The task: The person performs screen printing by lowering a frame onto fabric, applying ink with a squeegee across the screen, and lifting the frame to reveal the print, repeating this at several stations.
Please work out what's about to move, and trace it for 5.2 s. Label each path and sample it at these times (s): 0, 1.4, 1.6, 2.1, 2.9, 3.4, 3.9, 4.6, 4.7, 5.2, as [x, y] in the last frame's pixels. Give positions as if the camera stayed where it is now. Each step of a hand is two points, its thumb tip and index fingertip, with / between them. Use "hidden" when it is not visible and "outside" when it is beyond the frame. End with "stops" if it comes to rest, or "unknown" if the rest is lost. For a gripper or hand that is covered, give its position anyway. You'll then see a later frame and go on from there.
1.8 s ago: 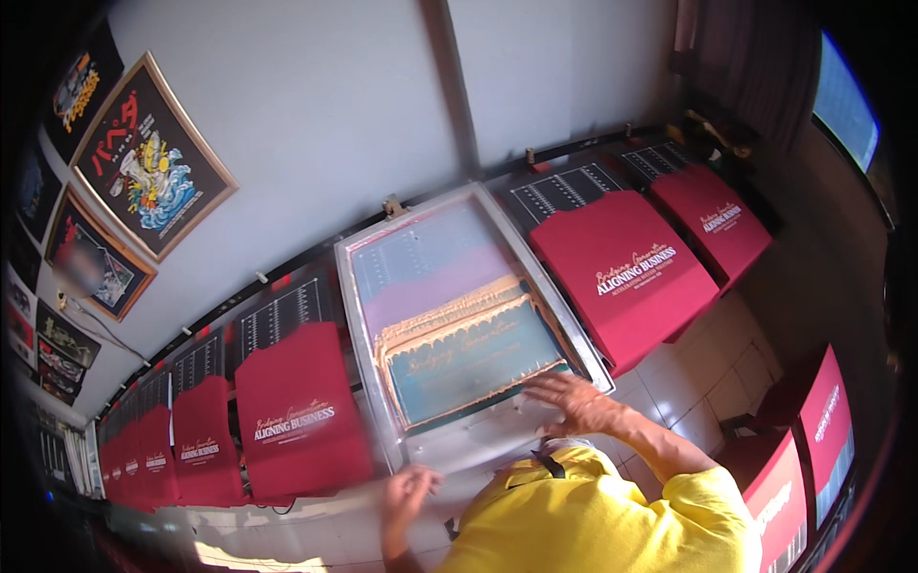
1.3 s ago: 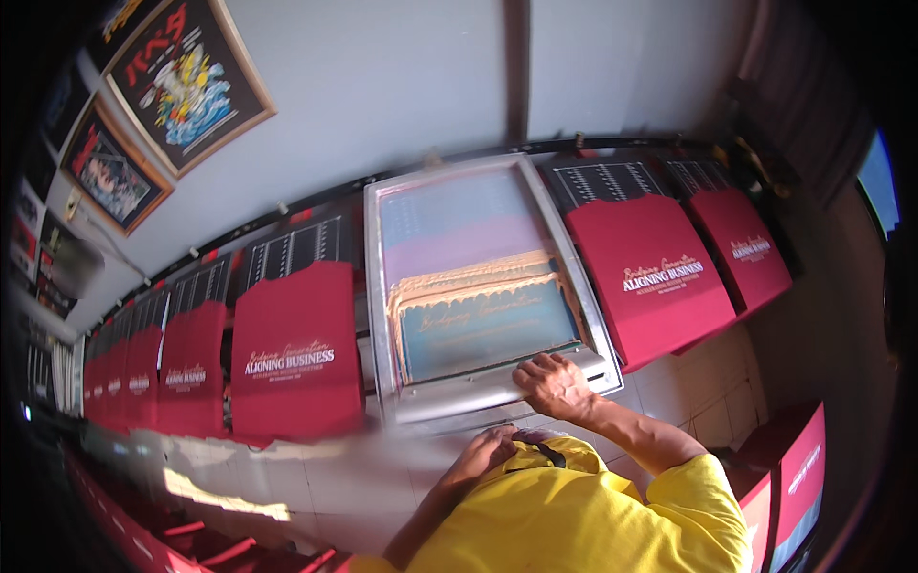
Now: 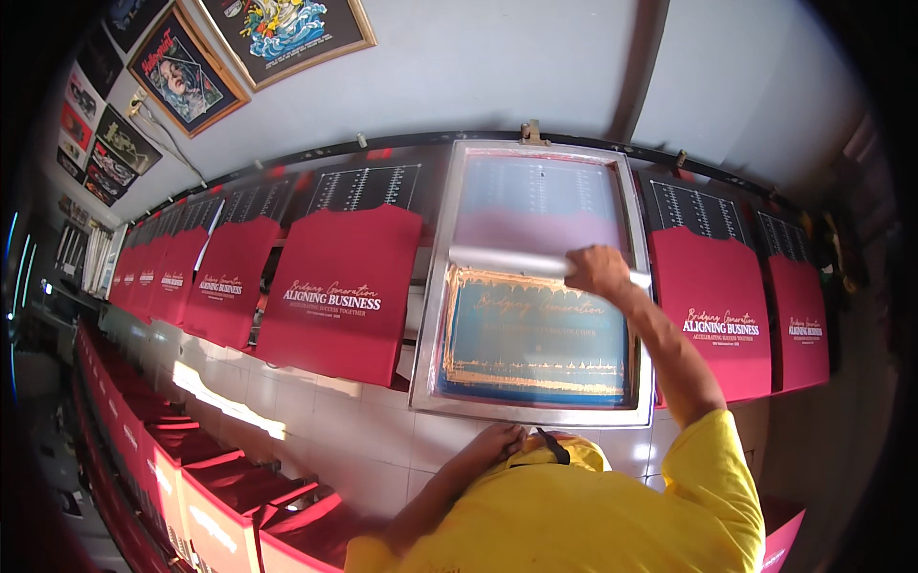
aluminium screen printing frame: [536, 272] [536, 272] [536, 272] [536, 272] [536, 272] [545, 264] [528, 263] [364, 259] [363, 258] [355, 254]
aluminium-handled squeegee: [542, 268] [531, 400] [534, 373] [541, 295] [531, 406] [528, 402] [521, 409] [349, 383] [348, 381] [341, 372]
left hand: [520, 427]/[523, 443] [452, 390]/[463, 375] [451, 367]/[466, 352] [458, 289]/[470, 284] [461, 414]/[466, 380] [405, 350]/[406, 351] [400, 353]/[402, 356] [269, 332]/[278, 339] [268, 330]/[276, 338] [267, 322]/[270, 334]
right hand: [576, 279]/[575, 268] [602, 413]/[602, 399] [605, 389]/[605, 378] [612, 305]/[612, 302] [568, 434]/[593, 401] [652, 361]/[651, 357] [659, 365]/[649, 386] [477, 359]/[480, 367] [474, 357]/[477, 365] [463, 352]/[469, 353]

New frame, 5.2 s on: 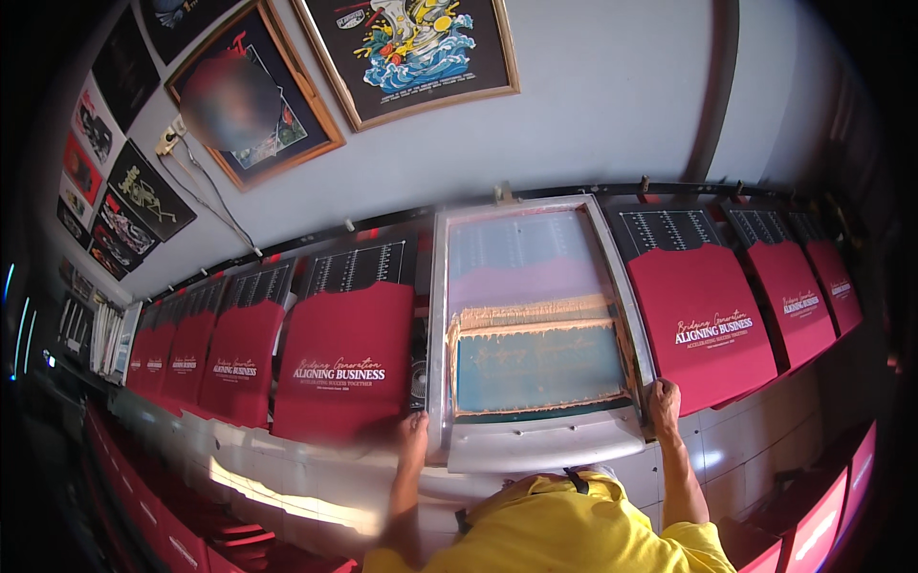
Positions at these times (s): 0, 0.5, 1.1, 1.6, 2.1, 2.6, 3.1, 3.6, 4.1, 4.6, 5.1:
aluminium screen printing frame: [529, 315] [525, 313] [532, 317] [532, 317] [532, 317] [532, 317] [532, 317] [532, 317] [532, 318] [528, 318] [452, 319]
aluminium-handled squeegee: [545, 440] [543, 439] [544, 433] [541, 439] [535, 339] [543, 424] [531, 344] [541, 441] [544, 446] [544, 449] [460, 459]
left hand: [423, 410]/[427, 423] [426, 413]/[425, 417] [463, 453]/[475, 427] [461, 446]/[472, 430] [456, 346]/[467, 338] [460, 430]/[471, 415] [456, 356]/[469, 343] [465, 453]/[474, 433] [436, 426]/[425, 416] [422, 413]/[426, 419] [353, 415]/[354, 420]
right hand: [659, 381]/[655, 382] [652, 379]/[650, 383] [623, 435]/[614, 414] [622, 436]/[617, 420] [611, 337]/[607, 330] [622, 420]/[615, 403] [614, 340]/[609, 335] [613, 453]/[615, 422] [648, 390]/[656, 375] [657, 384]/[657, 378] [602, 397]/[605, 388]

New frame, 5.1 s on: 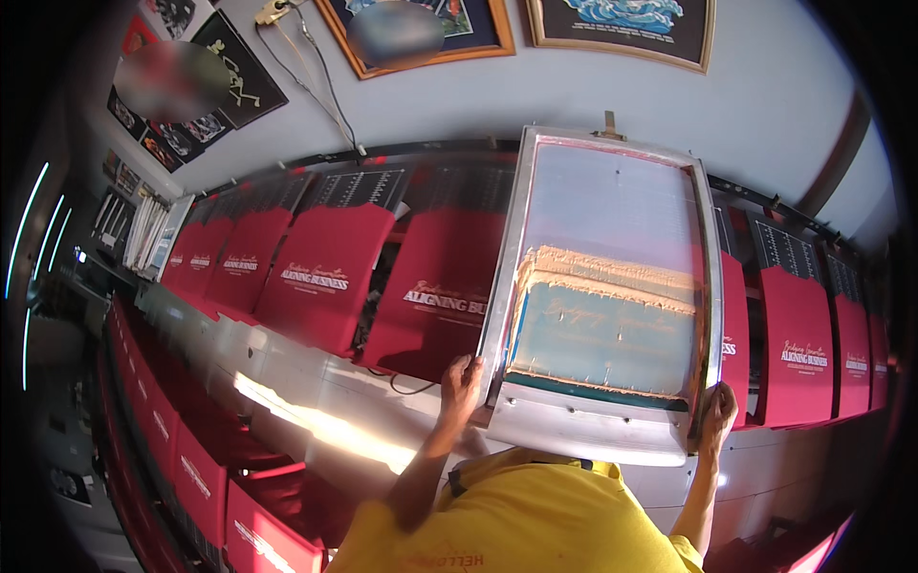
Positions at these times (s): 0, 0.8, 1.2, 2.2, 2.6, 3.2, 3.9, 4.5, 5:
aluminium screen printing frame: [608, 275] [496, 260] [491, 261] stops
aluminium-handled squeegee: [590, 427] [470, 391] [460, 389] [453, 380] [458, 356] [481, 282] [491, 260] [461, 355] [458, 347]
left hand: [483, 359]/[477, 364] [376, 327]/[377, 341] [369, 324]/[368, 339] [423, 425]/[432, 431] [443, 410]/[459, 422] [442, 411]/[448, 426] [448, 413]/[450, 428] [404, 381]/[410, 360] [393, 332]/[403, 323]
right hand: [720, 394]/[721, 386] [611, 370]/[612, 365] [603, 376]/[605, 367] [474, 418]/[469, 383] [484, 368]/[484, 352] [509, 298]/[505, 286] [518, 275]/[520, 263] [492, 371]/[490, 359] [527, 378]/[525, 365]

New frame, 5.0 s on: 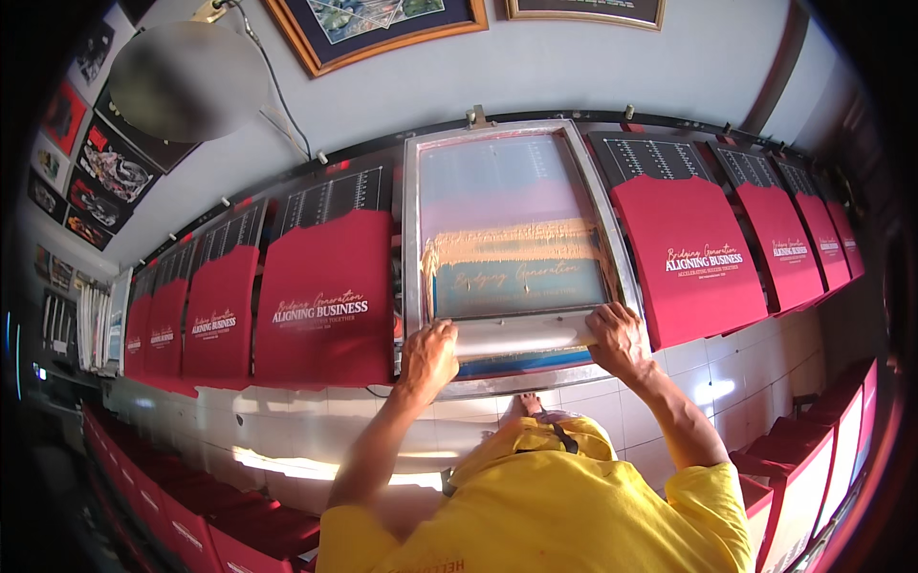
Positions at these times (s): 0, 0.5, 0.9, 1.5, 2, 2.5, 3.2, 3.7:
aluminium screen printing frame: [511, 244] [511, 244] [511, 244] [511, 244] [511, 244] [511, 244] [511, 240] [481, 243]
aluminium-handled squeegee: [522, 334] [515, 306] [509, 276] [514, 291] [519, 328] [525, 373] [525, 376] [502, 392]
left hand: [443, 346]/[451, 332] [437, 316]/[445, 306] [435, 288]/[439, 289] [439, 303]/[445, 295] [437, 344]/[447, 326] [451, 405]/[454, 371] [393, 349]/[393, 355] [372, 354]/[370, 351]
right hand: [596, 338]/[594, 326] [585, 301]/[584, 297] [584, 276]/[582, 268] [584, 286]/[584, 283] [594, 324]/[594, 319] [570, 395]/[583, 360] [635, 309]/[633, 317] [636, 321]/[630, 341]

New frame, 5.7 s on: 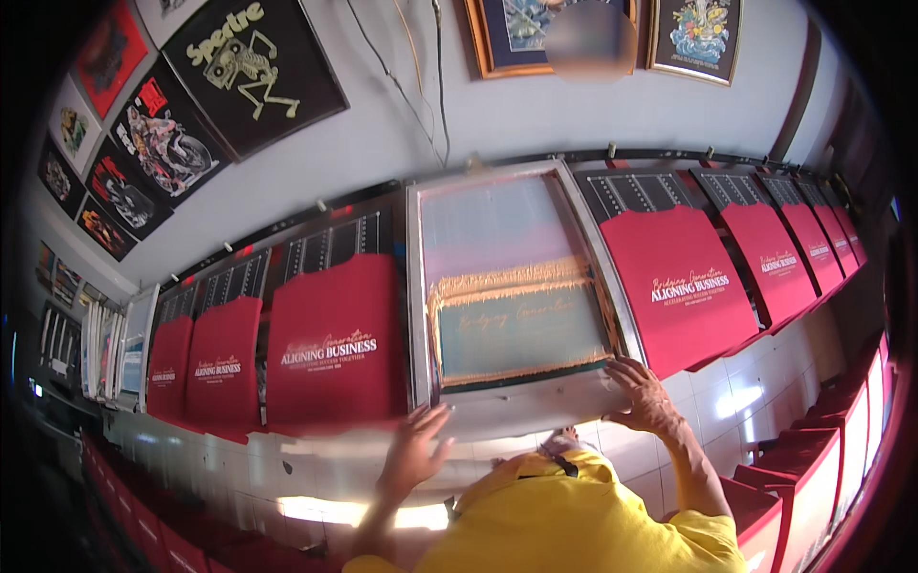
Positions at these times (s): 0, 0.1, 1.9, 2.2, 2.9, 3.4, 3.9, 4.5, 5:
aluminium screen printing frame: [508, 284] [508, 284] [508, 284] [508, 284] [508, 284] [500, 283] [483, 282] [395, 308] [327, 311]
aluminium-handled squeegee: [534, 401] [534, 402] [528, 366] [516, 298] [536, 403] [521, 402] [505, 394] [430, 427] [353, 422]
left hand: [449, 437]/[445, 412] [455, 445]/[456, 419] [446, 383]/[456, 373] [442, 309]/[448, 306] [467, 431]/[471, 405] [437, 378]/[427, 378] [432, 360]/[428, 372] [320, 397]/[325, 406] [273, 392]/[279, 403]
right hand: [614, 403]/[613, 366] [611, 416]/[604, 378] [608, 356]/[601, 347] [591, 293]/[589, 283] [600, 421]/[604, 380] [628, 316]/[630, 306] [597, 292]/[597, 286] [560, 358]/[558, 355] [454, 366]/[456, 364]

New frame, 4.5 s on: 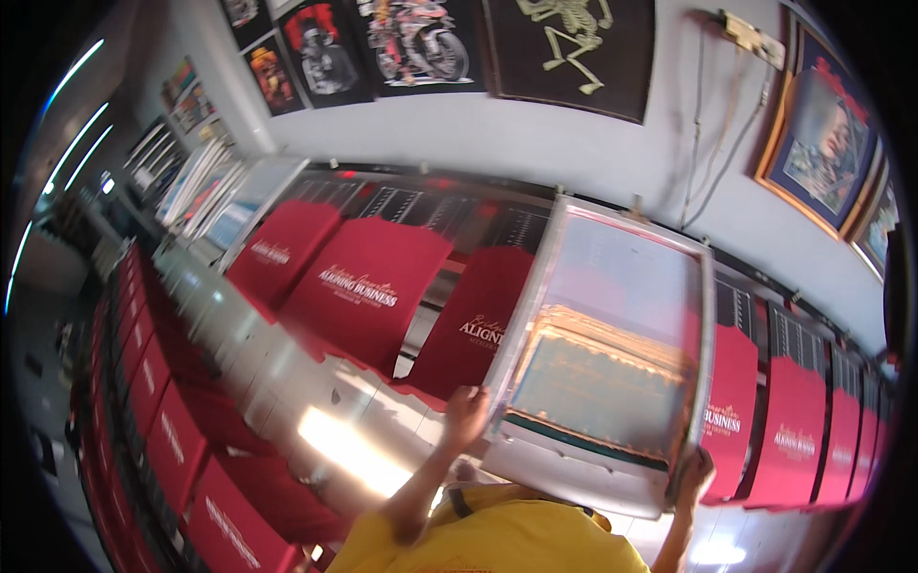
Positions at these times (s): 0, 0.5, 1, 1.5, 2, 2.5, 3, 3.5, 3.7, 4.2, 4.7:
aluminium screen printing frame: [610, 344] [537, 307] stops
aluminium-handled squeegee: [577, 466] [501, 427] [501, 422] [497, 422] [500, 421] [489, 416] [502, 407] [529, 332] [531, 331] [537, 315] [524, 372]
left hand: [486, 389]/[480, 397] [415, 350]/[410, 362] [411, 346]/[409, 358] [410, 345]/[402, 352] [413, 345]/[405, 353] [420, 398]/[422, 410] [481, 437]/[492, 456] [477, 450]/[473, 456] [477, 454]/[474, 461] [474, 446]/[472, 459] [476, 443]/[475, 457]
right hand: [698, 452]/[695, 448] [633, 423]/[630, 420] [627, 420]/[628, 414] [624, 415]/[621, 415] [622, 414]/[621, 415] [540, 446]/[553, 413] [532, 422]/[529, 410] [553, 344]/[550, 337] [552, 344]/[550, 337] [559, 324]/[557, 313] [546, 386]/[551, 378]

